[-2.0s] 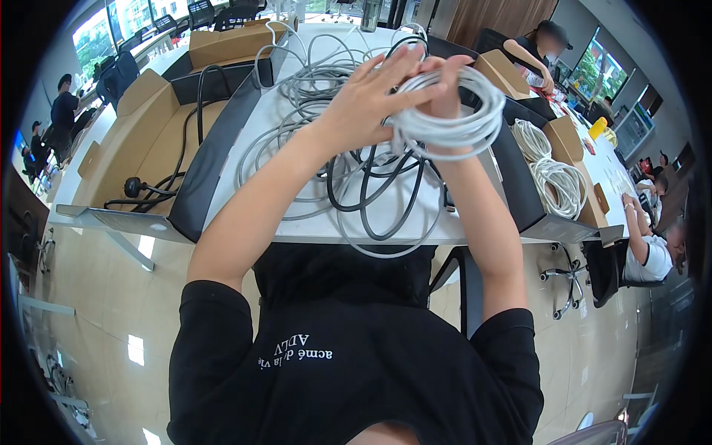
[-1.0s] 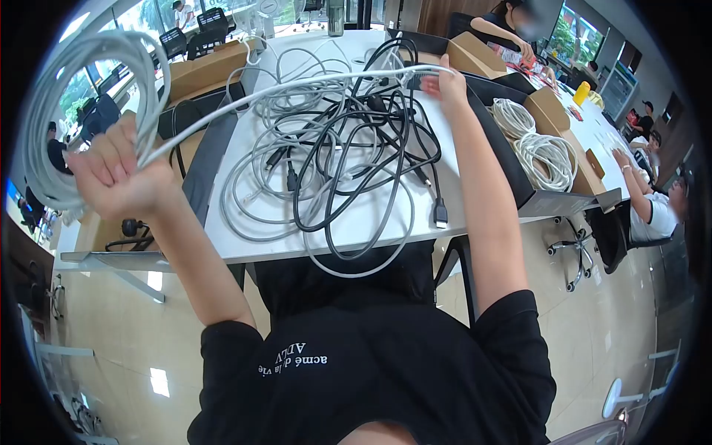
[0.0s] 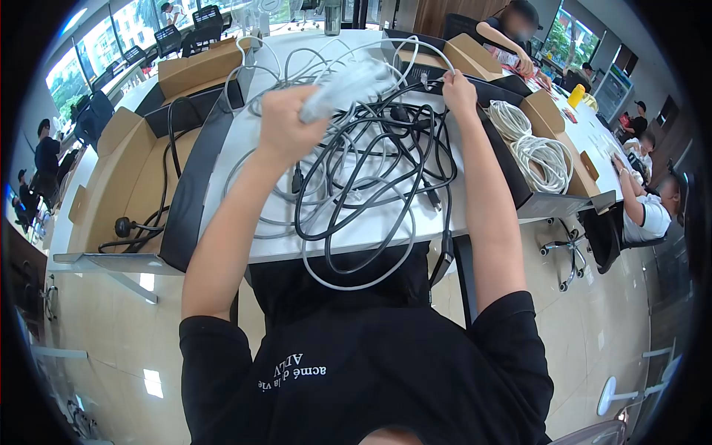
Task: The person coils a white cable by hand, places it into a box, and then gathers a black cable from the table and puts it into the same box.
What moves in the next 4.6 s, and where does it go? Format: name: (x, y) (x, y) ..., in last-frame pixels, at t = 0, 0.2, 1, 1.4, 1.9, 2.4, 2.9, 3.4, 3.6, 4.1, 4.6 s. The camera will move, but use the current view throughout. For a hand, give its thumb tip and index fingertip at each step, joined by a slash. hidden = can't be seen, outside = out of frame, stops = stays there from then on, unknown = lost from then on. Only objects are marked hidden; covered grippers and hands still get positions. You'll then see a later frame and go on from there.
long white coiled cable: (347, 87) (392, 170) (321, 105) (322, 104) (324, 104) (323, 105) (311, 76) (306, 75) (308, 78) (320, 93) (314, 92)
left hand: (334, 111)/(331, 104) (373, 198)/(373, 191) (327, 135)/(321, 128) (330, 135)/(323, 128) (335, 134)/(324, 126) (332, 133)/(324, 124) (316, 80)/(308, 89) (302, 65)/(296, 90) (307, 67)/(305, 90) (330, 73)/(323, 102) (283, 51)/(309, 74)
right hand: (443, 75)/(446, 76) (425, 69)/(431, 67) (434, 53)/(421, 66) (422, 83)/(437, 105) (433, 92)/(445, 101) (477, 54)/(468, 69) (432, 45)/(435, 37) (399, 77)/(419, 89) (409, 86)/(418, 92) (401, 41)/(396, 31) (308, 121)/(290, 98)

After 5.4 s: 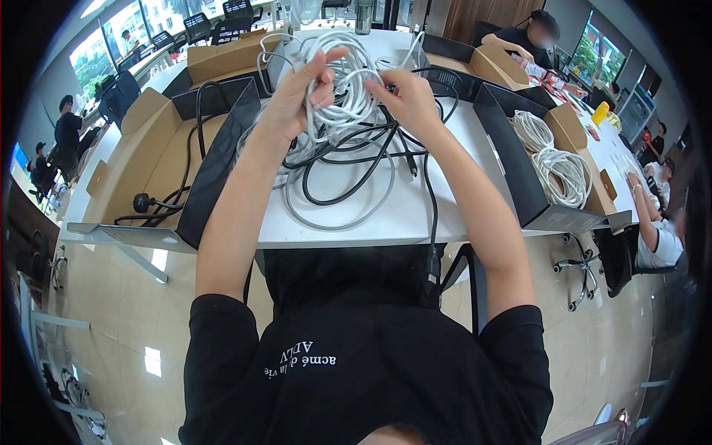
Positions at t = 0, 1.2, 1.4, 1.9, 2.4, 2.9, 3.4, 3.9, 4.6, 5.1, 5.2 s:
long white coiled cable: (339, 83) (364, 105) (372, 106) (352, 93) (317, 83) (348, 94) (378, 85) (368, 94) (372, 96) (361, 97) (361, 97)
left hand: (314, 50)/(335, 60) (384, 128)/(404, 94) (397, 137)/(413, 104) (399, 138)/(393, 91) (346, 124)/(349, 73) (364, 138)/(371, 102) (376, 118)/(381, 67) (350, 76)/(347, 88) (343, 69)/(356, 84) (336, 59)/(333, 84) (337, 58)/(332, 85)
right hand: (369, 85)/(382, 77) (407, 48)/(400, 61) (441, 39)/(384, 44) (391, 72)/(361, 46) (364, 79)/(360, 61) (368, 82)/(379, 86) (397, 67)/(399, 78) (387, 72)/(387, 80) (388, 70)/(384, 56) (406, 54)/(390, 66) (406, 56)/(389, 65)

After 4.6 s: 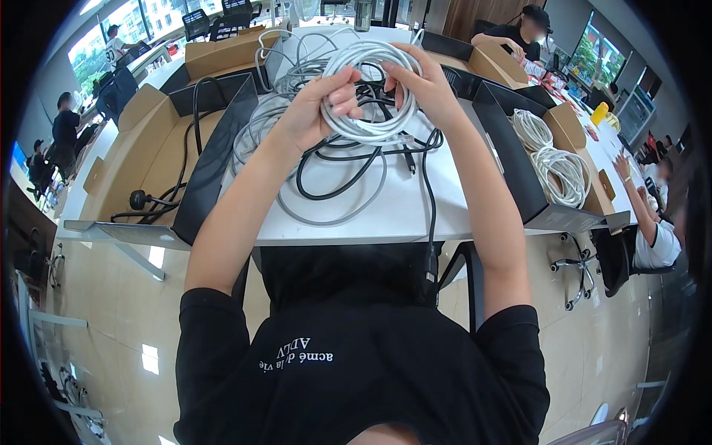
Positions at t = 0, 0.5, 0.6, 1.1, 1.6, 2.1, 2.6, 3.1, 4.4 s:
long white coiled cable: (370, 92) (360, 93) (360, 93) (361, 100) (357, 89) (355, 95) (353, 97) (359, 94) (330, 74)
left hand: (342, 65)/(355, 79) (335, 54)/(331, 80) (336, 54)/(331, 81) (350, 62)/(340, 92) (319, 48)/(319, 82) (322, 50)/(323, 84) (345, 54)/(338, 83) (360, 64)/(349, 91) (280, 44)/(296, 69)
right hand: (387, 67)/(383, 52) (406, 51)/(390, 62) (405, 53)/(388, 62) (425, 48)/(402, 51) (391, 66)/(385, 65) (381, 87)/(375, 74) (372, 90)/(392, 78) (367, 80)/(399, 80) (359, 92)/(360, 91)

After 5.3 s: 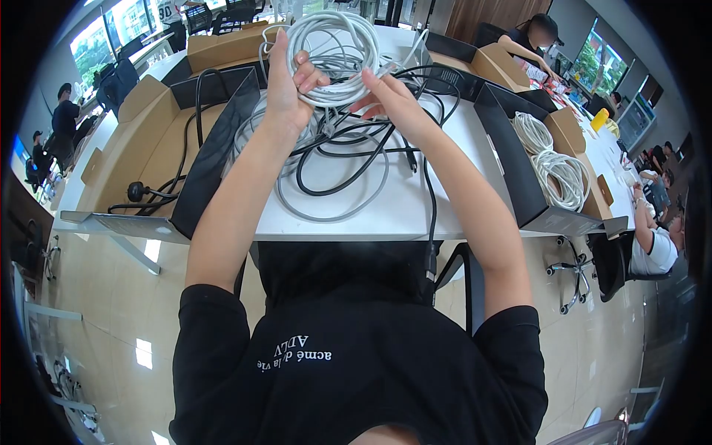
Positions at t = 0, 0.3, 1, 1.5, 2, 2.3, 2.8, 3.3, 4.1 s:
long white coiled cable: (333, 59) (337, 57) (324, 63) (326, 62) (342, 62) (372, 64) (475, 32) (540, 128) (536, 128)
left hand: (278, 32)/(297, 62) (284, 33)/(300, 66) (264, 44)/(288, 69) (260, 42)/(288, 68) (291, 40)/(299, 64) (309, 47)/(316, 70) (352, 57)/(358, 75) (362, 67)/(364, 84) (360, 69)/(366, 87)
right hand: (367, 69)/(353, 84) (382, 61)/(361, 88) (368, 73)/(366, 69) (372, 71)/(359, 73) (380, 65)/(361, 77) (369, 71)/(366, 75) (497, 34)/(492, 31) (553, 125)/(551, 135) (532, 123)/(540, 127)

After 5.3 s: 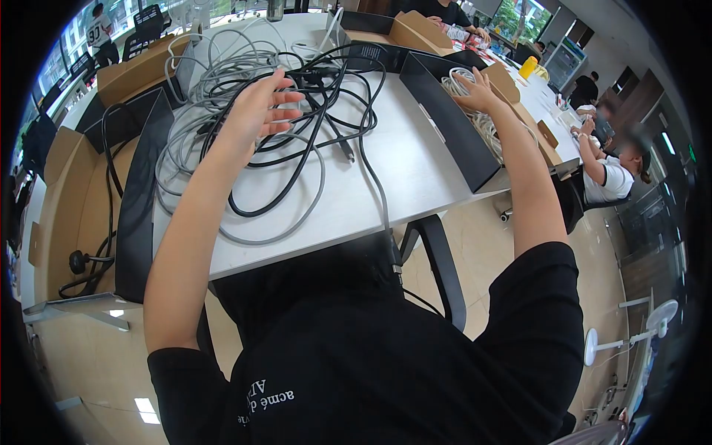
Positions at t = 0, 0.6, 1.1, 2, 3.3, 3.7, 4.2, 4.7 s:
short white cable: (317, 44) (317, 44) (328, 21) outside (316, 50) (309, 42) (305, 51) (301, 57)
left hand: (282, 71)/(291, 86) (272, 70)/(284, 85) (303, 37)/(299, 45) unknown
right hand: (448, 100)/(452, 74) (447, 89)/(450, 68) (304, 52)/(314, 33) outside outside outside outside (289, 9)/(293, 11)

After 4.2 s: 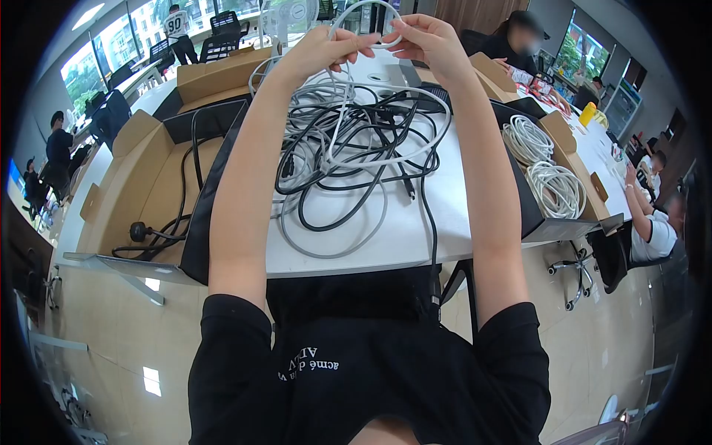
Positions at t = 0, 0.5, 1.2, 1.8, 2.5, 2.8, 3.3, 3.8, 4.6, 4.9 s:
short white cable: (380, 95) (379, 99) (378, 139) (369, 138) (369, 165) (373, 166) (380, 169) (375, 134) (375, 133) (380, 116)
left hand: (376, 40)/(365, 60) (345, 12)/(348, 25) (396, 93)/(378, 100) (349, 94)/(359, 100) (362, 103)/(363, 119) (369, 105)/(369, 117) (376, 103)/(368, 115) (355, 77)/(352, 99) (369, 90)/(355, 105) (368, 99)/(359, 98)
right hand: (398, 23)/(394, 29) (368, 54)/(371, 56) (393, 94)/(391, 110) (394, 98)/(381, 104) (375, 121)/(367, 99) (384, 116)/(378, 108) (382, 113)/(382, 109) (394, 84)/(384, 96) (395, 89)/(381, 99) (422, 74)/(401, 80)

